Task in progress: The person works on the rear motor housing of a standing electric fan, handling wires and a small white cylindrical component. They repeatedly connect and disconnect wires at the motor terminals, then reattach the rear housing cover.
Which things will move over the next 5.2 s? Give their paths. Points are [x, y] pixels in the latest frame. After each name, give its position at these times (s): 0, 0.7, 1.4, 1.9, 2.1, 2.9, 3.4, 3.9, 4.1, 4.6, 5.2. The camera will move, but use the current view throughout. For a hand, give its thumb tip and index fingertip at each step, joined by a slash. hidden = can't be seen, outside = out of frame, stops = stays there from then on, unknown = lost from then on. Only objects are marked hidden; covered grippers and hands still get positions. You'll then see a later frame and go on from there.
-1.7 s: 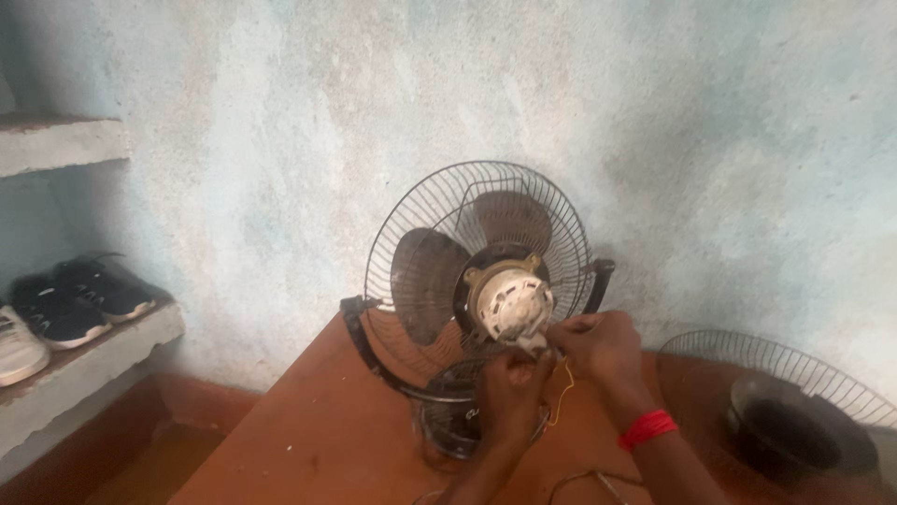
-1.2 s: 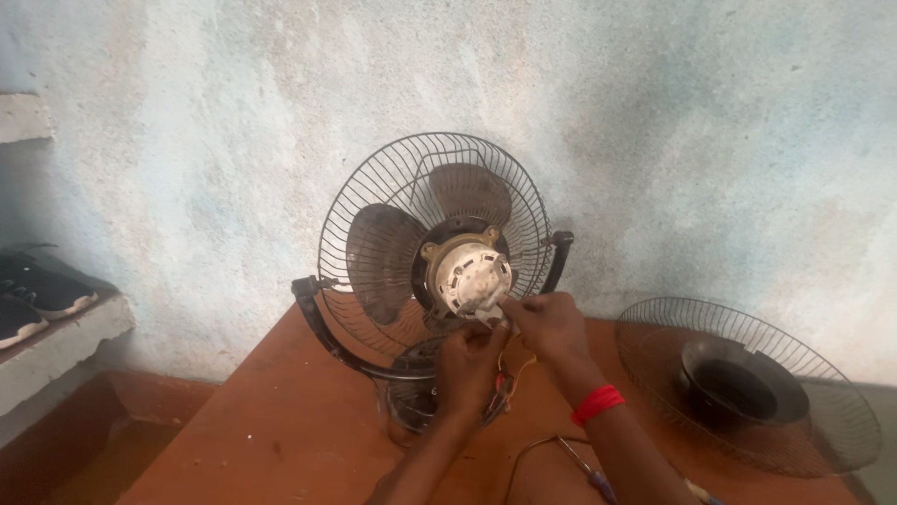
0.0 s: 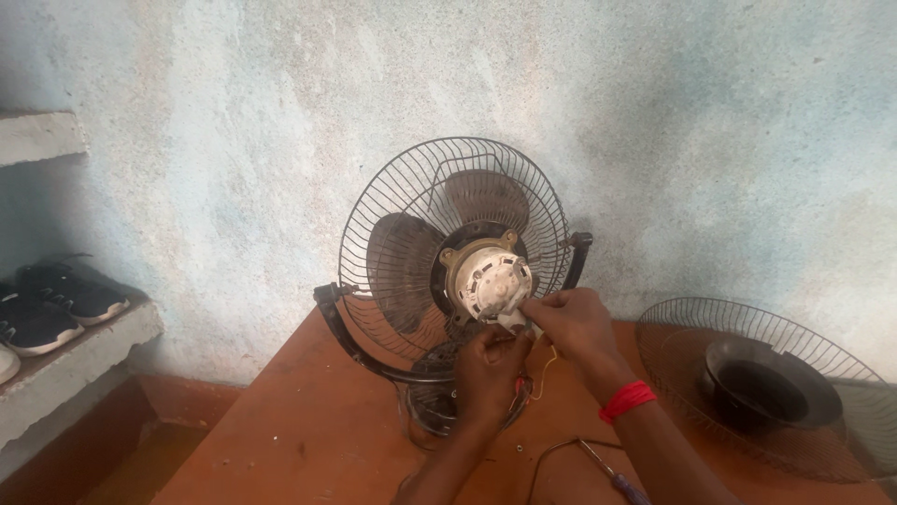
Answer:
left hand: [528, 335]/[525, 343] [520, 325]/[520, 345] [514, 327]/[500, 325] [522, 322]/[525, 329] [522, 324]/[525, 327] [517, 325]/[524, 322] [519, 324]/[530, 330] [519, 320]/[518, 318] [521, 322]/[523, 320] [523, 319]/[527, 322] [526, 322]/[532, 326]
right hand: [525, 305]/[534, 317] [525, 309]/[526, 307] [527, 313]/[525, 307] [530, 312]/[527, 310] [528, 311]/[527, 309] [527, 308]/[525, 307] stops

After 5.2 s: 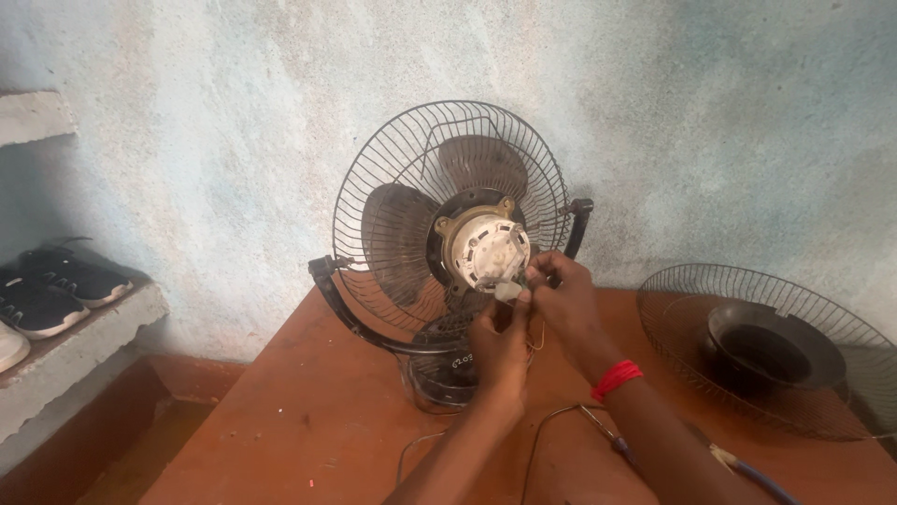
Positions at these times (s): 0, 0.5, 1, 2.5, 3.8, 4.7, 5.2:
white cylindrical capacitor with wires: [510, 292] [509, 288] [509, 289] [512, 291] [520, 297] [525, 320] [548, 340]
left hand: [526, 292]/[532, 295] [524, 290]/[529, 290] [526, 290]/[532, 296] [530, 292]/[525, 282] [535, 299]/[535, 302] [538, 322]/[538, 328] [554, 345]/[551, 340]
right hand: [526, 271]/[524, 271] [525, 269]/[524, 275] [523, 270]/[524, 276] [527, 274]/[525, 271] [536, 283]/[534, 284] [546, 312]/[544, 313] [574, 343]/[571, 350]

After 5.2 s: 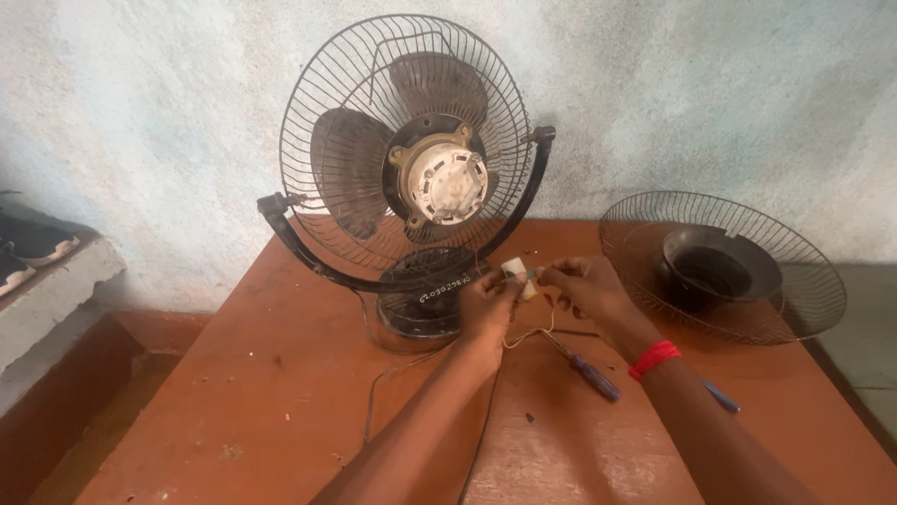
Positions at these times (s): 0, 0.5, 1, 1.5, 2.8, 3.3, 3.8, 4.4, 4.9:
white cylindrical capacitor with wires: [517, 274] [528, 288] [524, 298] [541, 307] [526, 305] [530, 326] [535, 332] [546, 335] [546, 335]
left hand: [523, 277]/[521, 273] [534, 299]/[526, 285] [535, 310]/[533, 308] [550, 328]/[543, 309] [537, 308]/[514, 294] [536, 335]/[525, 321] [528, 334]/[520, 312] [521, 329]/[504, 289] [508, 325]/[494, 284]
right hand: [542, 274]/[540, 282] [553, 291]/[548, 294] [546, 298]/[547, 291] [556, 294]/[555, 297] [584, 348]/[584, 339] [586, 356]/[594, 346] [577, 357]/[584, 325] [576, 355]/[578, 310] [578, 355]/[580, 312]

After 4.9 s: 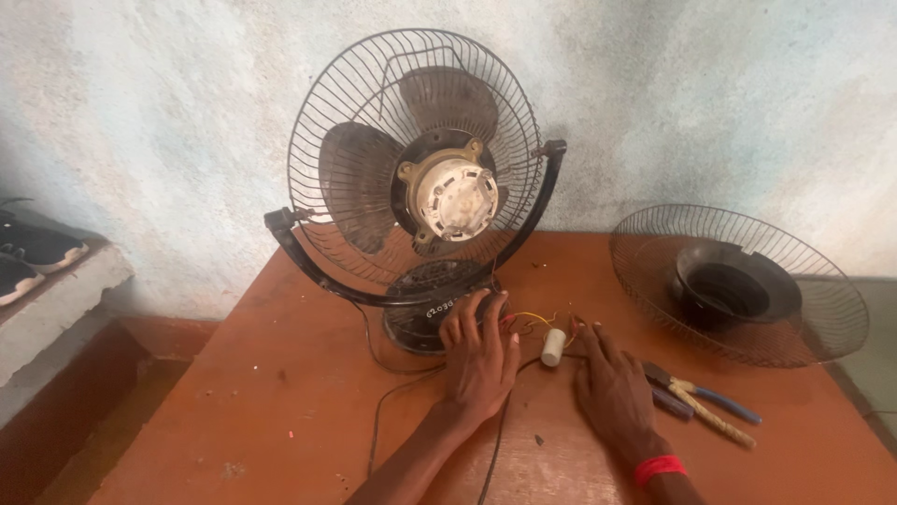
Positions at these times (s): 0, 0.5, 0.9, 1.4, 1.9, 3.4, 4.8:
left hand: [514, 334]/[500, 293] [474, 304]/[451, 258] [466, 263]/[433, 221] [438, 221]/[441, 162] [445, 243]/[461, 154] [454, 248]/[474, 160] [456, 244]/[474, 160]
right hand: [584, 365]/[586, 321] [581, 367]/[586, 323] [574, 329]/[591, 292] [477, 249]/[496, 160] [485, 235]/[488, 162] [485, 176]/[499, 180] [483, 174]/[498, 177]

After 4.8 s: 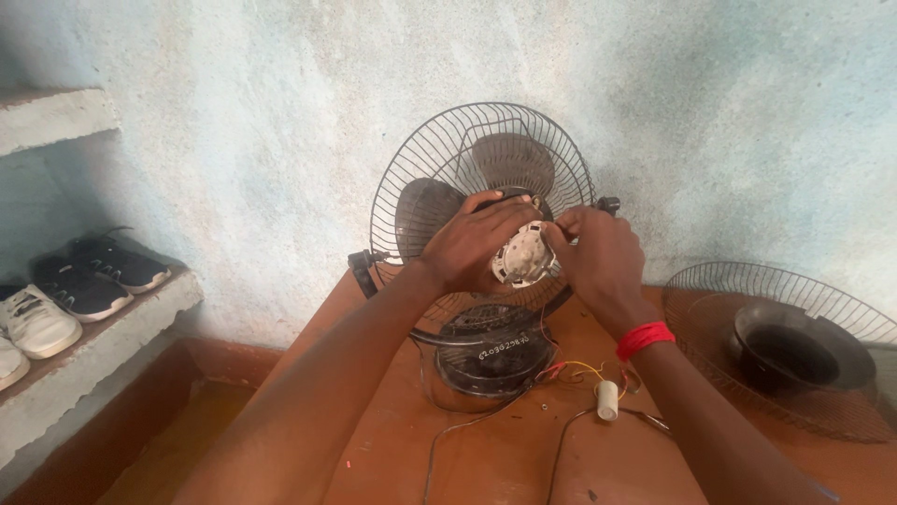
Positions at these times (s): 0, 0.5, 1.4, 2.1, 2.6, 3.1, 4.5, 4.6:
right hand: [546, 228]/[560, 232] [551, 237]/[547, 229] [549, 228]/[560, 235] [553, 239]/[563, 219] [546, 231]/[560, 235] [561, 241]/[559, 227] stops

